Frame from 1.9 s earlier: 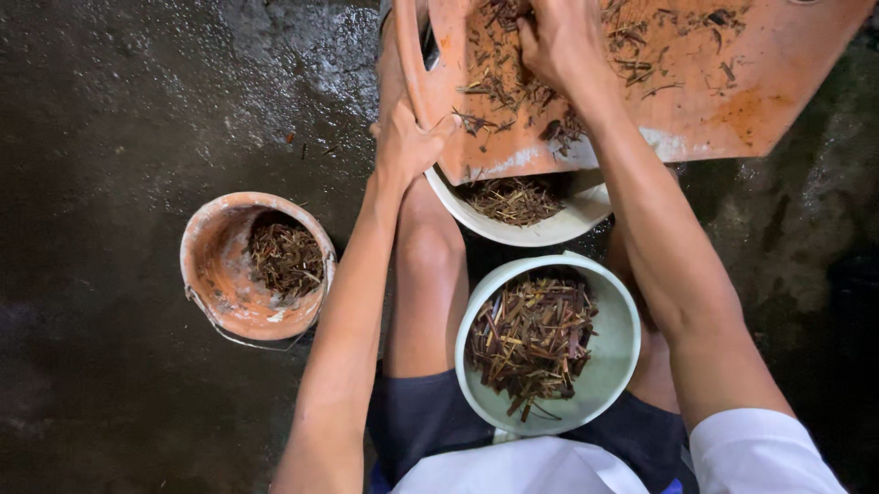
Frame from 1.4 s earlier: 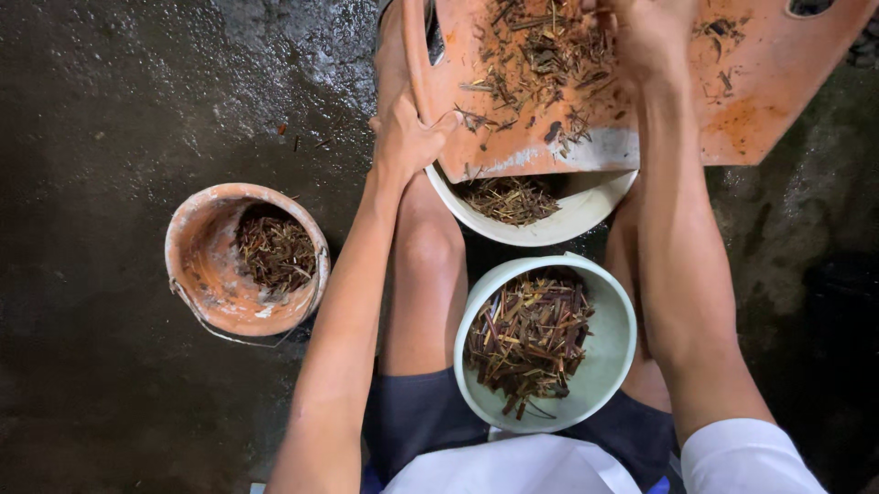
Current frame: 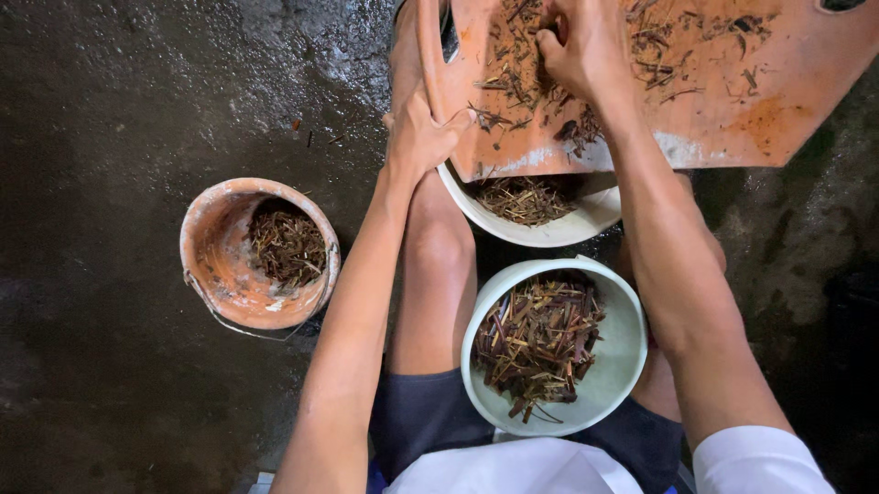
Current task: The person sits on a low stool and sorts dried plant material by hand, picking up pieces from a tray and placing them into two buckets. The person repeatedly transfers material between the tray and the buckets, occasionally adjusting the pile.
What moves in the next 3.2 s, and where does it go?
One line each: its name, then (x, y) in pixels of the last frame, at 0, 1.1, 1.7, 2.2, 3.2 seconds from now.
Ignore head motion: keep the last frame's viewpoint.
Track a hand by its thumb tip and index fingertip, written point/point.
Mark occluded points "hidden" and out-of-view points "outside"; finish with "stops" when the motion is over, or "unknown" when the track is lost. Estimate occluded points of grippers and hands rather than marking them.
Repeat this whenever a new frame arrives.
left hand: (474, 115)/(446, 76) (474, 112)/(453, 93) (472, 115)/(445, 106) (472, 116)/(451, 85) (468, 118)/(446, 91)
right hand: (551, 35)/(556, 25) (569, 136)/(561, 131) (621, 98)/(616, 71) (616, 95)/(620, 78) (551, 137)/(537, 107)

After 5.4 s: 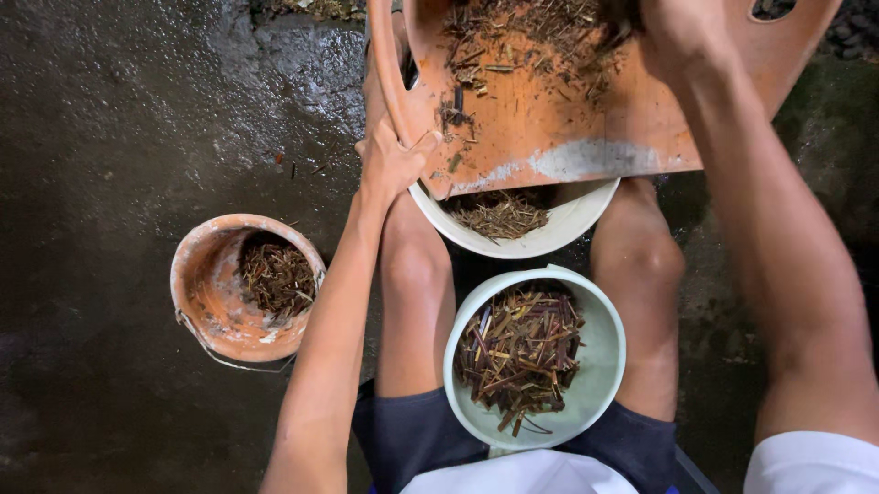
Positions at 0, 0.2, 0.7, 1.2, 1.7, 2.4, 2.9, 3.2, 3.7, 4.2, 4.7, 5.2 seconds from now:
orange plastic tray: (584, 71) (580, 73) (577, 79) (577, 81) (578, 91) (577, 107) (437, 116) (353, 122) (211, 132) (246, 130) (339, 125) (249, 130)
handful of dried plant scraps: (615, 19) (630, 24) (680, 41) hidden hidden hidden hidden hidden hidden hidden hidden hidden
small dark plant piece: hidden hidden hidden hidden hidden hidden hidden hidden (498, 192) (561, 152) hidden hidden
left hand: (437, 136)/(413, 121) (438, 135)/(411, 118) (437, 137)/(410, 112) (436, 135)/(416, 124) (440, 136)/(417, 116) (420, 106)/(407, 87) unknown

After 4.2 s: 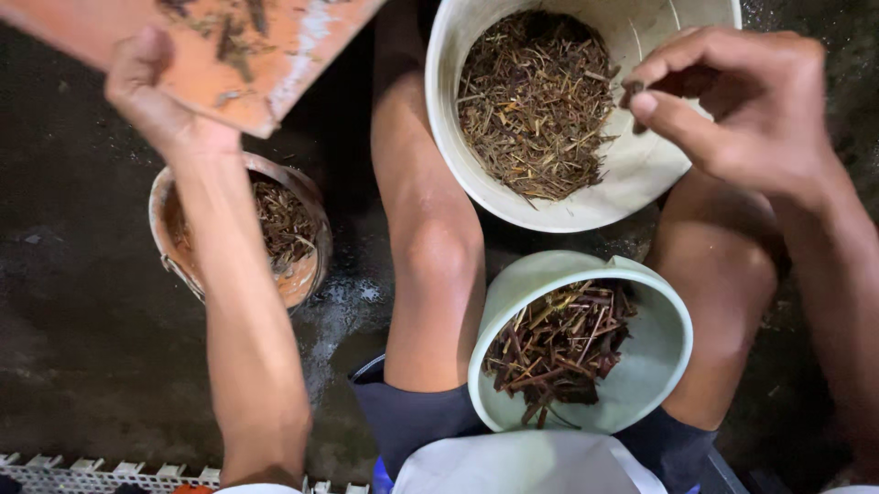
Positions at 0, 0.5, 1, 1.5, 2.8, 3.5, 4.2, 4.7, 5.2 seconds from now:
orange plastic tray: (206, 34) (327, 34) (208, 36) (194, 50) (267, 26) outside outside outside outside
bunch of thin dried twigs: hidden hidden (495, 96) (618, 63) hidden hidden hidden hidden hidden
left hand: (154, 46)/(154, 24) (216, 25)/outside (151, 71)/(150, 43) (145, 108)/(141, 60) (200, 100)/(192, 44) (306, 85)/(304, 5) (440, 53)/(439, 19) (458, 70)/(439, 78) (459, 72)/(444, 60)
right hand: (638, 101)/(639, 86) (588, 182)/(572, 166) (513, 109)/(497, 94) (618, 72)/(625, 55) (537, 112)/(524, 105) (588, 234)/(562, 223) (663, 115)/(654, 89) (600, 65)/(589, 36) (595, 72)/(596, 50)

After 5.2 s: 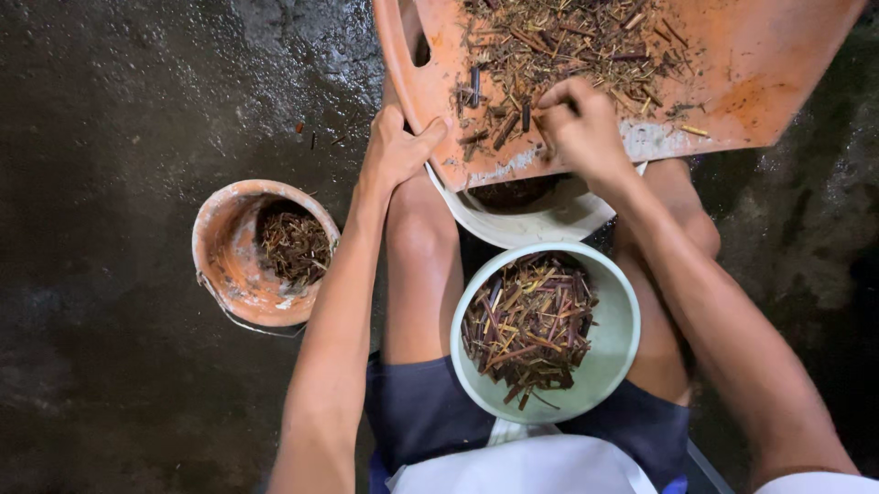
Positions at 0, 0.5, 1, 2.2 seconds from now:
bunch of thick brown stem pieces: (566, 107) (562, 116) hidden (526, 81)
right hand: (547, 118)/(547, 103) (539, 123)/(546, 124) (513, 133)/(508, 123) (496, 86)/(504, 82)

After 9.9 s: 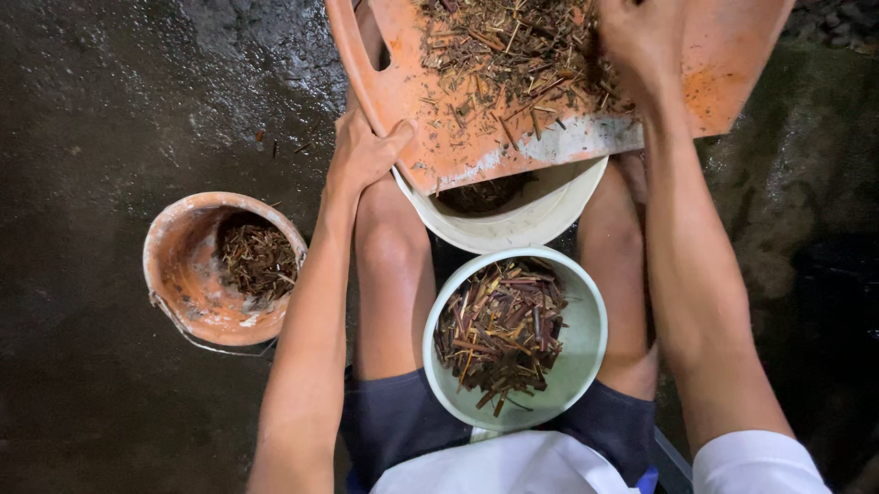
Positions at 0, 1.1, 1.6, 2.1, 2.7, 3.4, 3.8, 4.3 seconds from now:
bunch of dark plant bits: hidden hidden hidden hidden outside (566, 23) (552, 30) (622, 15)
left hand: (409, 121)/(393, 91) (407, 120)/(397, 96) (411, 122)/(395, 92) (406, 119)/(399, 103) (409, 121)/(398, 111) stops

